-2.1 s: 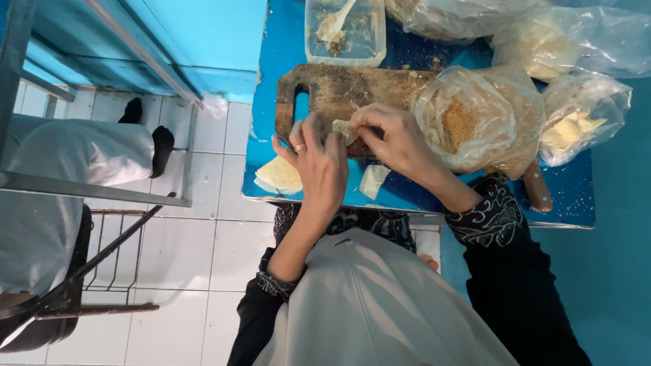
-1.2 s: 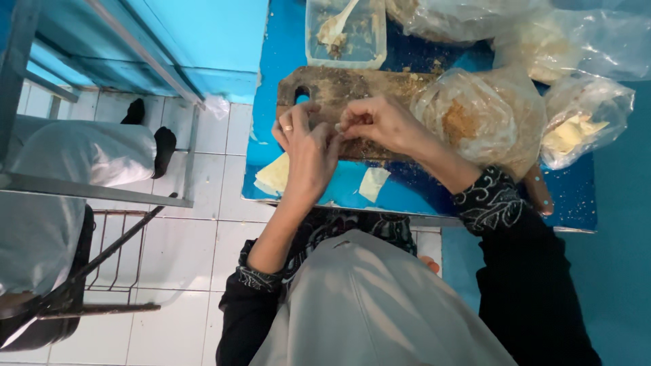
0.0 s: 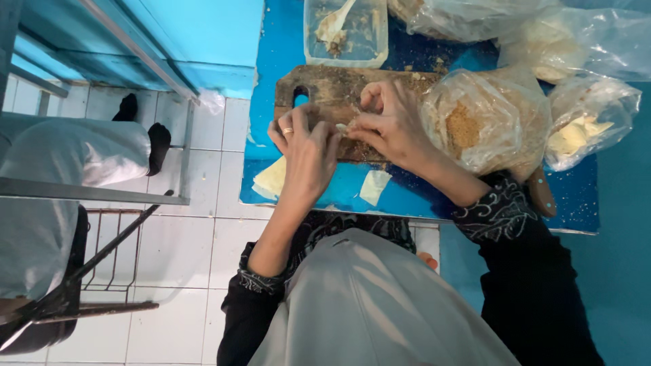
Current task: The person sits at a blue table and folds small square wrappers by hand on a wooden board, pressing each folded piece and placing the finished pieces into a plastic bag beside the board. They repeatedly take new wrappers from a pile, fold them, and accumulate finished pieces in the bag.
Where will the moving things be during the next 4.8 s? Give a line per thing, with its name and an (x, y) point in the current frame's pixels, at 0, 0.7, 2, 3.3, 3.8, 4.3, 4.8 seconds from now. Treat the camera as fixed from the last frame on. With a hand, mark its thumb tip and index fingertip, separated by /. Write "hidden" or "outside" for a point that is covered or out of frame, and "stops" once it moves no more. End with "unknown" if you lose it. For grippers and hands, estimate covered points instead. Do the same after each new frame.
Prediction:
left hand: (337, 136)/(330, 133) (335, 141)/(335, 135) (331, 132)/(324, 127) (330, 141)/(326, 130) (327, 140)/(328, 132) (324, 138)/(323, 136) (305, 112)/(296, 99)
right hand: (351, 140)/(355, 129) (361, 135)/(365, 122) (342, 133)/(350, 125) (344, 68)/(352, 58) (358, 127)/(334, 126) (348, 142)/(345, 128) (342, 104)/(348, 98)

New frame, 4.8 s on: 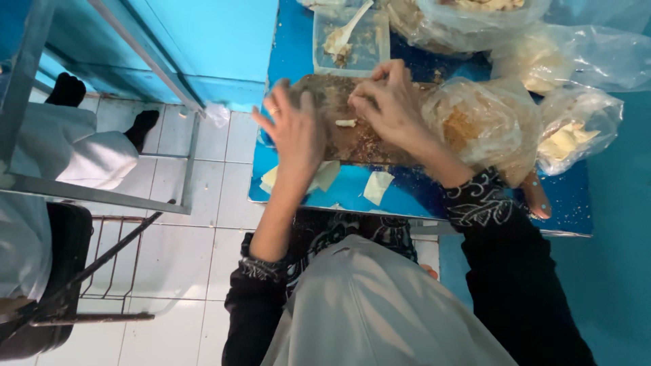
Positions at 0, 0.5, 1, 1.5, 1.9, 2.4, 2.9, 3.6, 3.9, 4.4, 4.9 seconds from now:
small pale wrapper rolled around filling: (346, 123) (345, 123) (348, 121) (360, 127) (365, 129) (356, 142) hidden hidden hidden hidden hidden
pale triangular wrapper: (327, 175) (327, 175) (327, 175) (327, 175) (327, 175) (327, 175) (326, 176) (343, 155) (341, 130) stops
left hand: (315, 112)/(308, 100) (332, 143)/(331, 134) (339, 132)/(342, 118) (360, 133)/(352, 128) (358, 135)/(356, 132) (362, 150)/(360, 142) (325, 172)/(312, 157) (328, 142)/(327, 139) (329, 141)/(325, 126) (342, 139)/(332, 128) (347, 141)/(334, 135)
right hand: (350, 104)/(355, 98) (351, 123)/(354, 114) (358, 124)/(356, 104) (366, 129)/(363, 107) (372, 137)/(367, 89) (374, 138)/(367, 113) (456, 32)/(475, 24) (347, 146)/(337, 113) (337, 119)/(329, 91) (358, 86)/(358, 75) (358, 110)/(345, 98)

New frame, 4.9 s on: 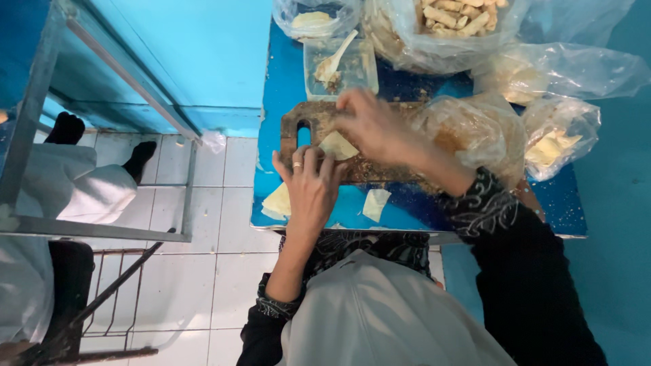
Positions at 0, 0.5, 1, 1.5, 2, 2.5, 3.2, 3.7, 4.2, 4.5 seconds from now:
left hand: (343, 164)/(330, 159) (353, 169)/(338, 164) (315, 159)/(307, 159) (316, 160)/(306, 163) (315, 154)/(309, 158) (327, 149)/(328, 141) (328, 154)/(328, 150) (331, 148)/(326, 144) (325, 153)/(324, 149) (325, 142)/(320, 139)
right hand: (351, 134)/(339, 124) (434, 139)/(431, 126) (444, 163)/(444, 152) (364, 145)/(374, 130) (349, 152)/(355, 137) (356, 149)/(362, 144) (345, 154)/(347, 145) (344, 154)/(351, 145) (347, 152)/(352, 145) (344, 142)/(349, 135)

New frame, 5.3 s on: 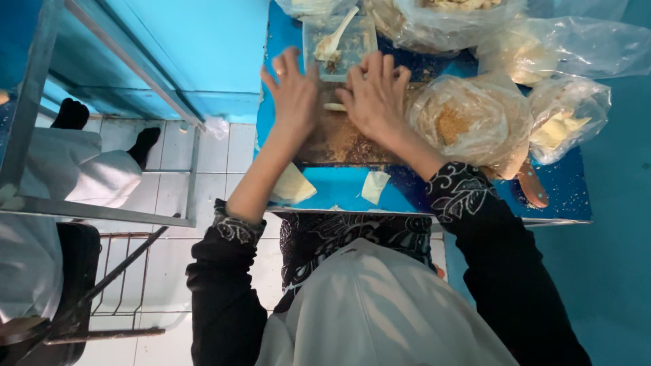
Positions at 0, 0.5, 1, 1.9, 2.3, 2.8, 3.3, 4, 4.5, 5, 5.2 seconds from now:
stack of pale yellow wrappers: (293, 185) (293, 185) (298, 187) (385, 102) (385, 114) (366, 116) (347, 137) (337, 130) (342, 142) (291, 155) (294, 161)
thin pale wrapper sheet: hidden hidden hidden hidden hidden hidden hidden hidden hidden (367, 101) (321, 125)
left hand: (309, 87)/(310, 69) (277, 156)/(266, 143) (290, 179)/(280, 173) (281, 140)/(271, 133) (322, 144)/(314, 128) (346, 142)/(346, 127) (328, 130)/(346, 128) (342, 141)/(313, 116) (342, 149)/(342, 131) (284, 156)/(273, 139) (285, 159)/(274, 142)
right hand: (339, 92)/(354, 85) (356, 107)/(366, 101) outside (388, 103)/(391, 75) (387, 115)/(390, 87) (369, 125)/(372, 95) (368, 152)/(359, 142) (348, 148)/(348, 126) (354, 141)/(352, 135) (377, 90)/(377, 90) (327, 137)/(330, 123)

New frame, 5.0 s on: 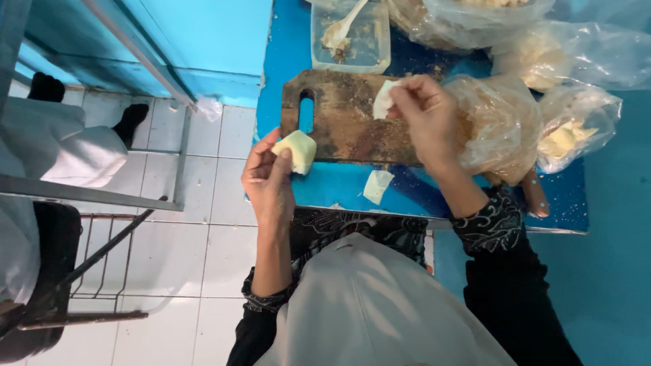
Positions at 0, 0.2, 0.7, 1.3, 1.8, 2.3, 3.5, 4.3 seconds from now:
stack of pale yellow wrappers: (296, 150) (300, 157) (316, 151) (335, 148) (357, 123) (340, 184) stops
thin pale wrapper sheet: (384, 100) (333, 122) stops
thin pale wrapper sheet: hidden hidden hidden hidden (320, 167) (325, 146) (289, 151) (293, 157)
left hand: (288, 152)/(278, 132) (290, 155)/(278, 136) (308, 156)/(291, 129) (320, 154)/(299, 132) (311, 160)/(305, 150) (321, 153)/(328, 151) (277, 161)/(281, 153) (279, 162)/(286, 157)
right hand: (394, 88)/(394, 87) (336, 134)/(340, 120) (342, 155)/(335, 135) (348, 144)/(342, 139) (372, 127)/(363, 114) (348, 151)/(335, 136) (349, 139)/(352, 132) (328, 106)/(339, 98)

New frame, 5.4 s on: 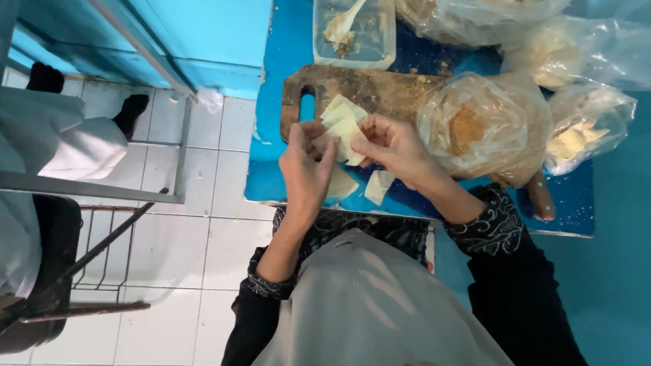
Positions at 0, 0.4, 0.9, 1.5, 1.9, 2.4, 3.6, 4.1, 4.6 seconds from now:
left hand: (333, 139)/(321, 129) (337, 144)/(338, 127) (335, 145)/(335, 130) (331, 147)/(331, 131) (331, 149)/(329, 132) (332, 148)/(331, 135) (325, 155)/(315, 148) (323, 153)/(319, 153) (323, 152)/(320, 146)
right hand: (356, 144)/(355, 136) (356, 127)/(363, 118) (355, 75)/(341, 50) (338, 72)/(334, 57) (365, 98)/(342, 96) (370, 105)/(332, 92) (466, 150)/(458, 134) (382, 136)/(393, 123) (368, 142)/(365, 129)

